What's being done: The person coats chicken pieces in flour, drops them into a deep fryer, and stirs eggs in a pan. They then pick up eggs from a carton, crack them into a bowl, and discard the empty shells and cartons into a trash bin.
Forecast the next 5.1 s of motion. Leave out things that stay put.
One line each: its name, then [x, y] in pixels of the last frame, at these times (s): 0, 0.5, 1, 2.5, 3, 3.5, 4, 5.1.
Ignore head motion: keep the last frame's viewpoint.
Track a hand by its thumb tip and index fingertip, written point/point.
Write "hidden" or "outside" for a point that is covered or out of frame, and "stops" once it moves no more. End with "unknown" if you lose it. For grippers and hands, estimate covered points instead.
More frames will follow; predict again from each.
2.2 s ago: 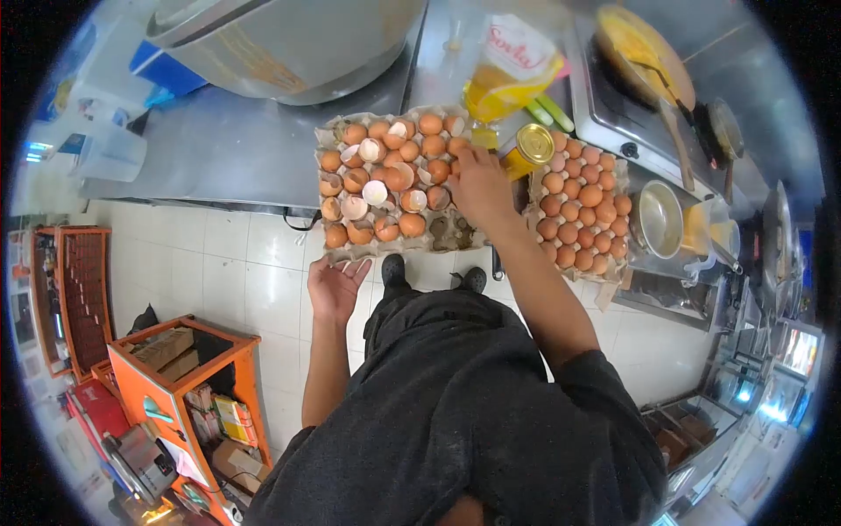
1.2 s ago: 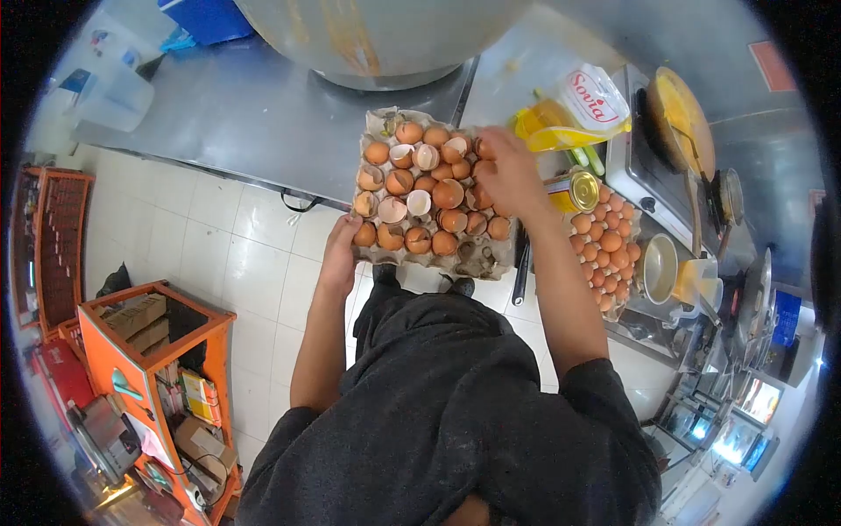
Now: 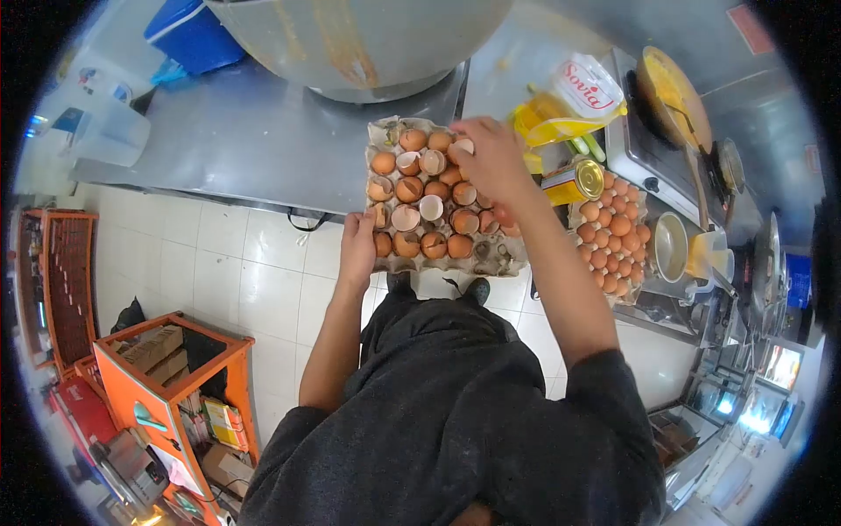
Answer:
cardboard egg tray for eggshells: [444, 197] [439, 197] [442, 197] [460, 219] [534, 312] [571, 414] [536, 383] [527, 426]
left hand: [368, 208]/[374, 219] [370, 210]/[375, 221] [368, 212]/[374, 219] [363, 277]/[368, 218] [435, 372]/[452, 285] [488, 454]/[529, 380] [517, 383]/[549, 348] [583, 347]/[565, 351]
right hand: [461, 154]/[459, 130] [443, 166]/[425, 143] [461, 213]/[453, 188] [537, 273]/[535, 247] [571, 376]/[576, 335] [555, 466]/[572, 430] [460, 461]/[482, 441] [438, 435]/[456, 437]

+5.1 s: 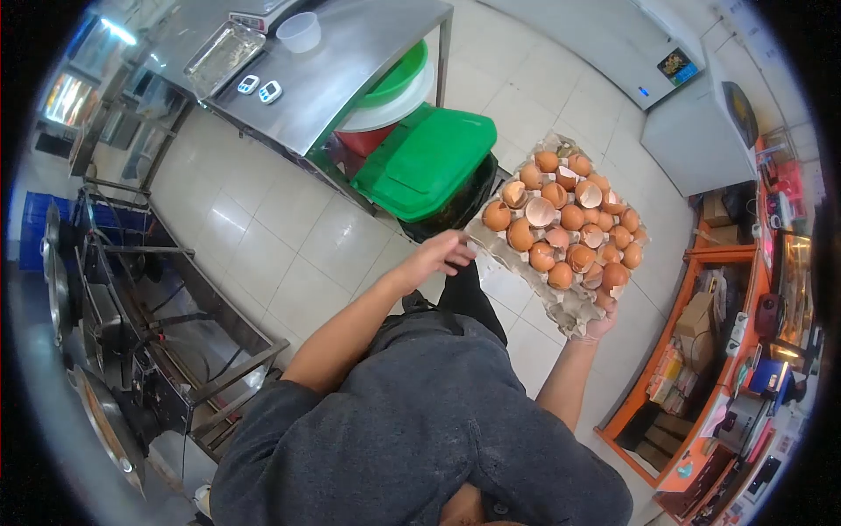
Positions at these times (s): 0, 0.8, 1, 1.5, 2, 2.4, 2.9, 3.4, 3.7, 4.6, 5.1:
cardboard egg tray for eggshells: [561, 234] [545, 255] [552, 248] [524, 225] [535, 218] [524, 222] [525, 230] [548, 230] stops
green trash bin lid: [435, 162] [420, 205] [426, 216] [475, 201] [471, 204] [471, 203] [476, 200] [472, 202] [477, 200] [447, 212] [488, 197]
left hand: [455, 241]/[467, 238] [448, 223]/[428, 209] [447, 223]/[433, 215] [501, 204]/[481, 197] [493, 202]/[476, 193] [490, 199]/[476, 192] [481, 206]/[472, 201] [493, 201]/[482, 195] [490, 194]/[483, 185] [489, 187]/[475, 177] [525, 168]/[517, 163]
right hand: [606, 299]/[599, 272] [584, 285]/[571, 264] [583, 278]/[571, 258] [530, 247]/[543, 228] [537, 256]/[551, 227] [525, 262]/[534, 232] [521, 237]/[536, 212] [548, 226]/[551, 221] [549, 226]/[551, 222] [562, 239]/[561, 231] [556, 223]/[558, 221]

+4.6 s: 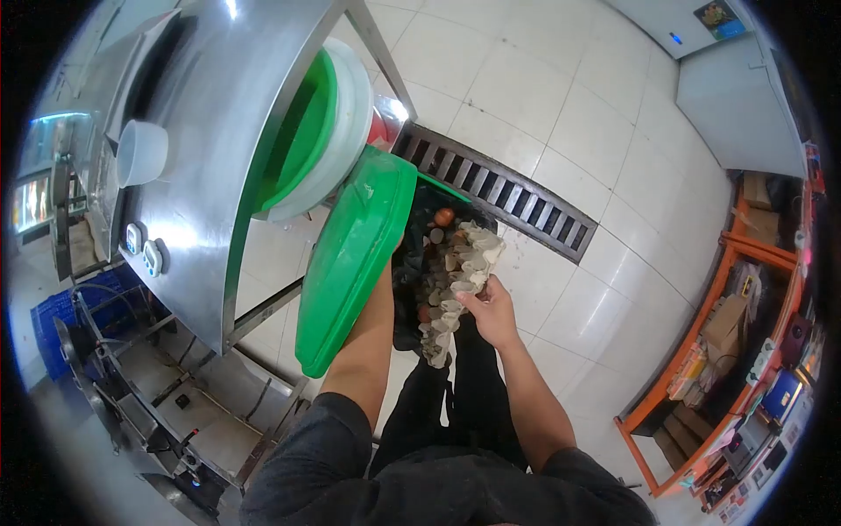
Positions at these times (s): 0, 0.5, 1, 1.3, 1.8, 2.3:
cardboard egg tray for eggshells: [453, 285] [442, 291] [440, 302] [430, 306] [428, 279] [425, 268]
left hand: [398, 216]/[381, 206] [400, 208]/[393, 200] [385, 291]/[372, 274] [355, 336]/[340, 331] [379, 294]/[360, 279] [407, 272]/[394, 258]
right hand: [460, 294]/[467, 278] [442, 279]/[457, 268] [449, 285]/[462, 273] [451, 299]/[458, 279] [432, 276]/[457, 270] [418, 273]/[435, 259]

